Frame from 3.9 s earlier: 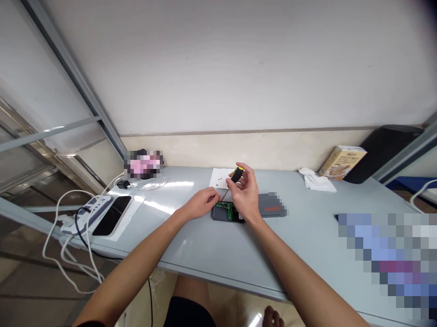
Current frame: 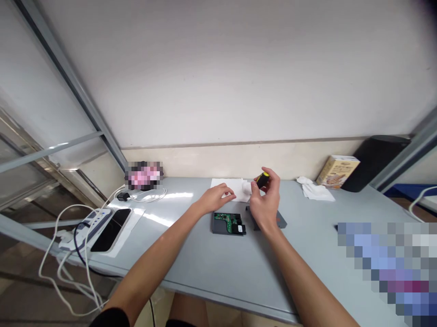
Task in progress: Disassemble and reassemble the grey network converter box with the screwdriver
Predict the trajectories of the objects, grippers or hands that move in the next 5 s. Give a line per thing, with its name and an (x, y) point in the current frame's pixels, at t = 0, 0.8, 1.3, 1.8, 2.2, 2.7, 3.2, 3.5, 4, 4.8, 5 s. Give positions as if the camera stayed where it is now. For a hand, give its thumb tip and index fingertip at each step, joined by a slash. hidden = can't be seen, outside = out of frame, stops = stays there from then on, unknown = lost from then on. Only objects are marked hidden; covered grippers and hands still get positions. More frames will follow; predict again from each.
black and yellow screwdriver: (262, 181) (241, 227) (246, 226) (253, 245) (252, 247) (268, 229) (269, 231) (267, 229) (261, 231) (264, 229) (265, 229)
green circuit board: (231, 223) (229, 222) (230, 218) (233, 237) (233, 247) stops
flat grey base plate: (225, 225) (221, 222) (222, 219) (225, 215) (225, 215) (225, 215) (225, 217) (226, 216) (223, 215) stops
grey converter box cover: (272, 218) (272, 218) (272, 218) (272, 218) (272, 218) (267, 214) (258, 218) (259, 216) stops
left hand: (236, 197)/(235, 198) (226, 238)/(227, 208) (226, 233)/(224, 201) (224, 227)/(222, 198) (223, 225)/(223, 200) (223, 225)/(224, 202) (223, 225)/(225, 205) (223, 225)/(226, 205) (221, 224)/(224, 207) (218, 221)/(223, 207) (222, 225)/(228, 213)
right hand: (254, 182)/(261, 168) (229, 233)/(227, 221) (237, 225)/(236, 220) (242, 248)/(239, 243) (242, 246)/(237, 243) (258, 221)/(256, 220) (258, 222)/(255, 219) (257, 222)/(255, 217) (251, 226)/(250, 220) (256, 224)/(254, 222) (256, 224)/(254, 221)

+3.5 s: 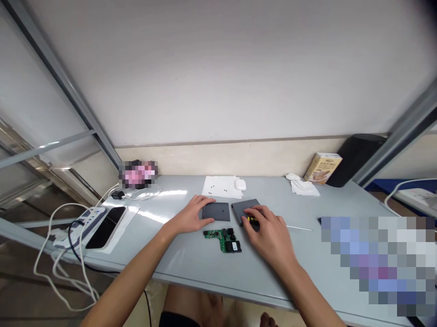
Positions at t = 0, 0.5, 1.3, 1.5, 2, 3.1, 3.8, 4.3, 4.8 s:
left hand: (214, 220)/(217, 202) (212, 220)/(215, 203) (209, 216)/(215, 203) (213, 220)/(218, 209) (218, 226)/(222, 211) (219, 229)/(221, 221) (215, 213)/(219, 215) stops

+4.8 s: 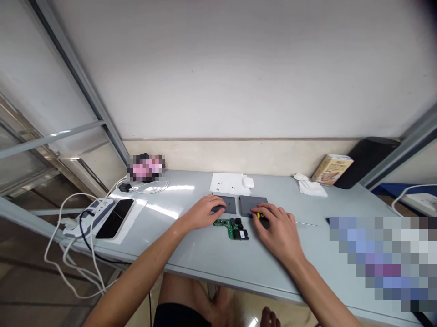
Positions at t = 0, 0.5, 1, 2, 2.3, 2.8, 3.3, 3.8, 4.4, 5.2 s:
left hand: (224, 210)/(228, 209) (221, 204)/(226, 205) (214, 200)/(219, 202) stops

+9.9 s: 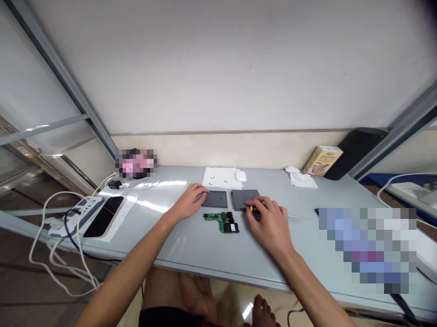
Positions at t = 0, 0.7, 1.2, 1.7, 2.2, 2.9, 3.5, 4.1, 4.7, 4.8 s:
black and yellow screwdriver: (256, 213) (256, 212) (256, 213) (256, 213) (256, 213) (256, 212) (256, 211) (242, 227) stops
right hand: (250, 209)/(246, 205) (250, 209)/(246, 206) (250, 209)/(246, 205) (250, 208)/(246, 206) (250, 208)/(246, 206) (249, 208)/(246, 206) (246, 208)/(244, 205) (229, 230)/(227, 221) (227, 234)/(224, 218) (227, 232)/(225, 217)

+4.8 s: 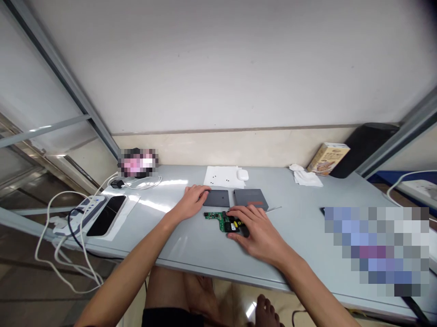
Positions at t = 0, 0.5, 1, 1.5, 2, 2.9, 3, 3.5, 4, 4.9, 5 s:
black and yellow screwdriver: (242, 227) (249, 218) (247, 219) (246, 220) (245, 221) (241, 221) (240, 221) (239, 221) (270, 200) (246, 187) (247, 186)
green circuit board: (224, 221) (228, 209) (228, 212) (227, 214) (226, 214) (223, 213) (222, 213) (222, 215) (223, 213) (224, 206) (224, 207)
flat grey base plate: (217, 198) (217, 209) (220, 214) (219, 216) (219, 217) (216, 216) (216, 216) (215, 216) (216, 214) (219, 207) (219, 208)
left hand: (207, 192)/(212, 191) (207, 198)/(214, 194) (213, 202)/(219, 197) (211, 203)/(217, 196) (209, 205)/(218, 197) (211, 201)/(215, 194) (212, 203)/(216, 194) (220, 232)/(227, 206) (222, 228)/(227, 206) (228, 217)/(227, 197) (228, 216)/(226, 197)
right hand: (230, 232)/(227, 216) (234, 220)/(233, 207) (231, 222)/(233, 211) (230, 223)/(231, 214) (229, 225)/(230, 214) (227, 226)/(227, 214) (227, 225)/(226, 213) (226, 228)/(225, 209) (265, 193)/(261, 189) (244, 187)/(242, 182) (245, 186)/(243, 181)

